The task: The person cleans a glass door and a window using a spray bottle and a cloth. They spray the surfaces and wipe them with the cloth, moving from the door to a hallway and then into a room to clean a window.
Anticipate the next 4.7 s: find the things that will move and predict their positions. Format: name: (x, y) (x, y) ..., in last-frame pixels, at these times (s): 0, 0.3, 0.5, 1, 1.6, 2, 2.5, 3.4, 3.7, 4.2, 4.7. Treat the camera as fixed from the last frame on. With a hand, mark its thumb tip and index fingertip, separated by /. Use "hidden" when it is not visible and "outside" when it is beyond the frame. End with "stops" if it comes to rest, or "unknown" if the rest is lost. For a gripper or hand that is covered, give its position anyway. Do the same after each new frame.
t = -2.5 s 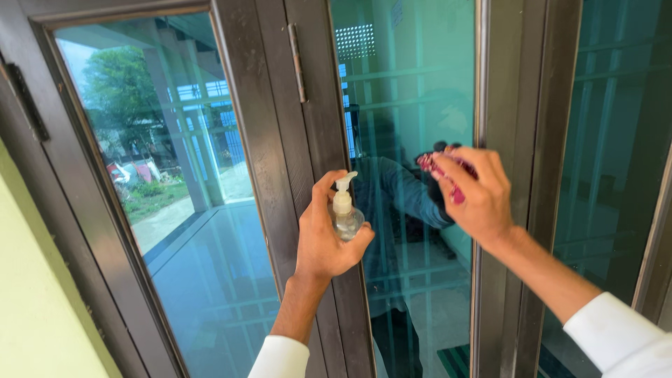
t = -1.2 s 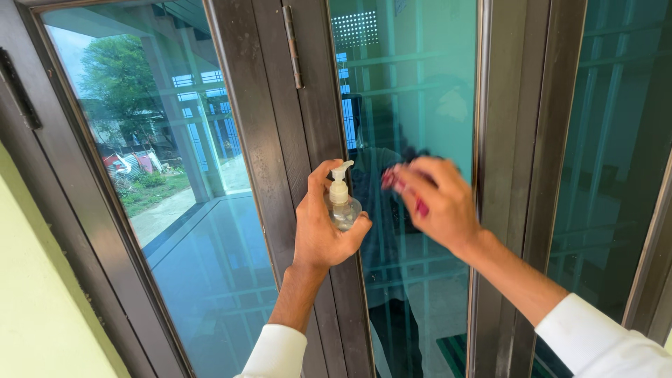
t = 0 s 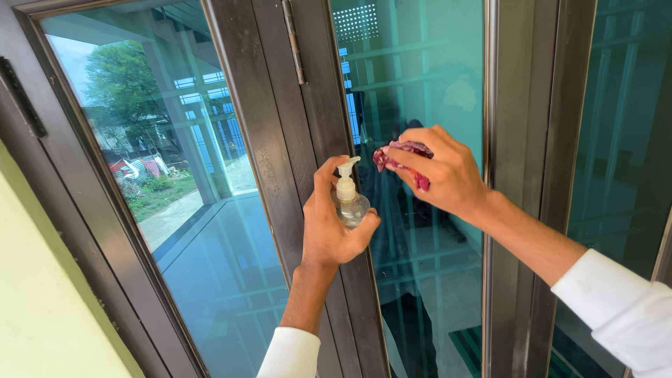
clear pump spray bottle: (351, 206) (349, 207) (351, 207) (353, 215) (362, 248) (360, 248) (363, 245) (377, 336) (391, 325) (390, 327) (390, 319)
maroon patterned cloth: (401, 163) (404, 217) (406, 213) (400, 220) (413, 271) (416, 217) (411, 261) (442, 278) (433, 260) (440, 350) (465, 232)
left hand: (370, 211)/(343, 159) (368, 211)/(343, 159) (369, 209)/(342, 159) (372, 217)/(344, 168) (378, 250)/(352, 205) (377, 251)/(352, 205) (381, 247)/(355, 203) (392, 340)/(364, 292) (406, 326)/(378, 280) (406, 332)/(380, 282) (405, 324)/(380, 276)
right hand: (391, 168)/(389, 153) (396, 222)/(390, 211) (402, 218)/(395, 206) (390, 221)/(383, 210) (406, 269)/(396, 257) (407, 216)/(407, 205) (399, 263)/(395, 253) (440, 282)/(437, 277) (427, 258)/(422, 247) (437, 349)/(426, 337) (462, 231)/(457, 218)

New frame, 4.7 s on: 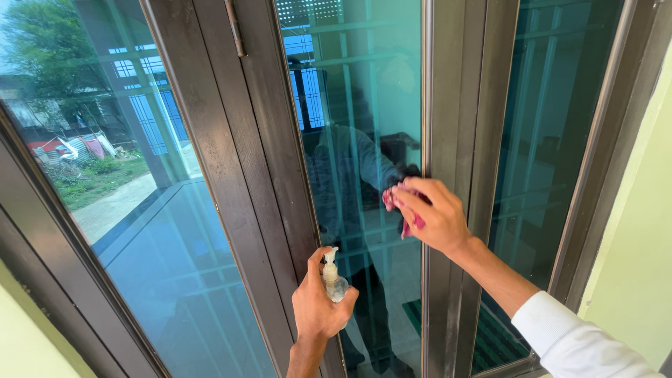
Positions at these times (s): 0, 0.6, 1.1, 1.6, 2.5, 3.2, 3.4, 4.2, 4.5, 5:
clear pump spray bottle: (335, 286) (337, 289) (333, 285) (356, 298) (357, 263) (381, 264) (383, 266) (383, 272) (394, 275) (417, 277)
maroon patterned cloth: (403, 204) (416, 316) (426, 318) (422, 285) (417, 261) (436, 292) (432, 292) (441, 265) (442, 266) (462, 261)
left hand: (349, 290)/(327, 247) (350, 294)/(332, 251) (349, 282)/(323, 247) (366, 286)/(329, 263) (371, 258)/(334, 227) (396, 265)/(362, 225) (400, 266)/(365, 228) (399, 270)/(364, 231) (412, 274)/(383, 234) (438, 282)/(420, 238)
right hand: (401, 203)/(396, 191) (410, 313)/(406, 303) (440, 288)/(434, 284) (452, 281)/(437, 272) (429, 253)/(416, 233) (466, 252)/(448, 284) (467, 249)/(450, 283) (454, 257)/(447, 238) (454, 260)/(461, 246) (481, 260)/(471, 234)

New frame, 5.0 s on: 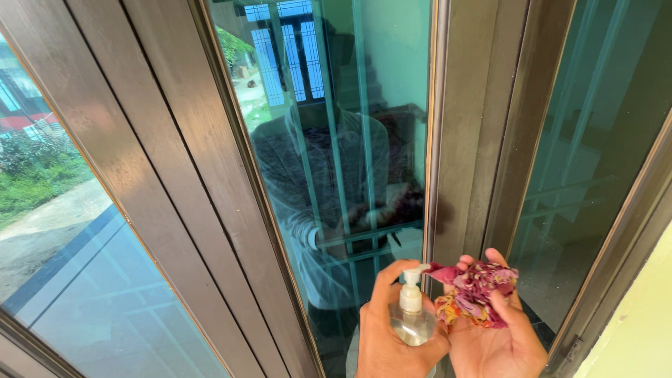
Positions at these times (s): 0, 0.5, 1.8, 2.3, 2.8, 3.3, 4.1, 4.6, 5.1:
clear pump spray bottle: (413, 320) (379, 314) (346, 301) (308, 308) (315, 315) (318, 321) (312, 318) (313, 324) (301, 324)
maroon patterned cloth: (476, 291) (422, 282) (438, 307) (436, 315) (401, 375) (381, 324) (368, 297) (388, 318) (390, 289)
left hand: (441, 330)/(419, 262) (410, 307)/(363, 255) (364, 278)/(319, 251) (328, 281)/(279, 264) (333, 293)/(287, 274) (337, 301)/(300, 277) (334, 294)/(291, 274) (333, 299)/(289, 279) (320, 296)/(273, 278)
right hand: (504, 296)/(490, 253) (423, 297)/(428, 249) (449, 278)/(437, 274) (449, 317)/(452, 292) (410, 375)/(418, 368) (382, 319)/(394, 315) (374, 285)/(379, 270) (399, 302)/(394, 301) (386, 282)/(391, 270)

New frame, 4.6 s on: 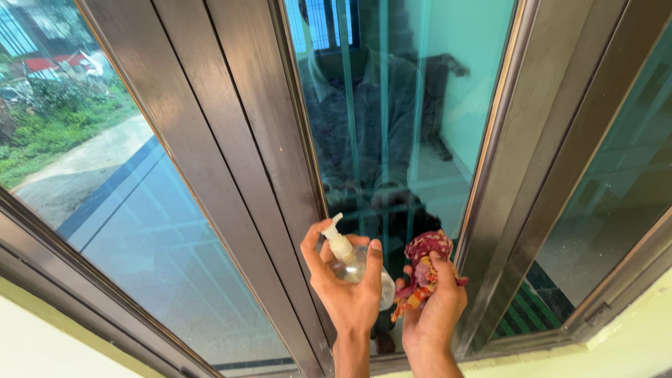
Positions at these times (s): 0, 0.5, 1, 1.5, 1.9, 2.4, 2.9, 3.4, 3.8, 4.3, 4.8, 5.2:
clear pump spray bottle: (354, 266) (343, 264) (342, 262) (345, 259) (335, 256) (326, 255) (318, 258) stops
maroon patterned cloth: (425, 267) (434, 238) (392, 245) (401, 252) (443, 217) (406, 234) (379, 253) (417, 238) (426, 238) (386, 251) (443, 230) (448, 227)
left hand: (374, 243)/(331, 221) (363, 239)/(316, 219) (362, 237)/(317, 217) (366, 237)/(321, 219) (355, 234)/(310, 214) (346, 229)/(297, 213) (337, 232)/(289, 216) stops
right hand: (439, 253)/(432, 251) (432, 231)/(436, 220) (381, 253)/(391, 212) (387, 255)/(404, 227) (427, 215)/(453, 195) (394, 231)/(414, 208) (366, 255)/(383, 229) (402, 234)/(426, 214) (410, 235)/(432, 215) (379, 255)/(391, 226) (420, 220)/(444, 198) (425, 220)/(445, 198)

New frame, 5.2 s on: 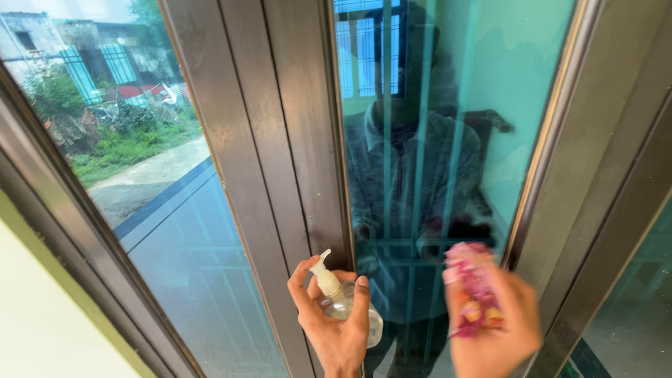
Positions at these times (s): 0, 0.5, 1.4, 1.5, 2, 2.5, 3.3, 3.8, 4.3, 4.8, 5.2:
maroon patterned cloth: (474, 288) (418, 297) (442, 277) (431, 276) (394, 316) (452, 294) (480, 294) (449, 311) (455, 303) (477, 292) (476, 297)
left hand: (362, 277)/(317, 255) (365, 283)/(320, 258) (360, 282)/(318, 256) (360, 283)/(318, 255) (366, 284)/(324, 256) (370, 290)/(328, 262) stops
right hand: (450, 277)/(472, 257) (406, 288)/(425, 263) (423, 275)/(438, 246) (422, 274)/(433, 241) (386, 317)/(385, 284) (441, 295)/(451, 263) (467, 292)/(485, 264) (438, 306)/(456, 281) (439, 292)/(461, 271) (462, 277)/(487, 260) (456, 282)/(484, 263)

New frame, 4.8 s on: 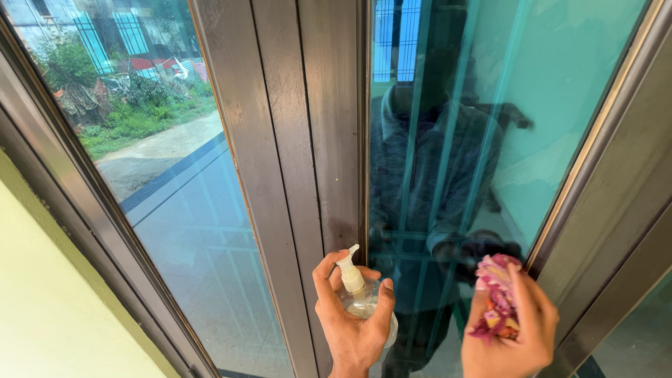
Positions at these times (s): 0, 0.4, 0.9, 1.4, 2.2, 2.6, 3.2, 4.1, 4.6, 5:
clear pump spray bottle: (361, 299) (363, 300) (361, 299) (362, 303) (362, 302) (362, 302) (361, 302) (364, 299) (371, 298) (404, 312)
maroon patterned cloth: (498, 296) (495, 301) (480, 301) (514, 280) (456, 291) (493, 276) (498, 277) (475, 283) (463, 289) (499, 329)
left hand: (388, 281)/(345, 250) (387, 282)/(344, 252) (386, 283)/(343, 251) (386, 285)/(341, 250) (385, 284)/(341, 251) (385, 282)/(349, 253) (385, 286)/(352, 252) (390, 282)/(349, 250) (396, 288)/(365, 247) (431, 314)/(411, 264)
right hand: (482, 279)/(511, 264) (474, 284)/(508, 266) (461, 283)/(497, 276) (497, 272)/(527, 254) (456, 286)/(470, 255) (488, 266)/(513, 242) (487, 268)/(513, 243) (461, 278)/(484, 249) (452, 288)/(476, 260) (488, 326)/(513, 300)

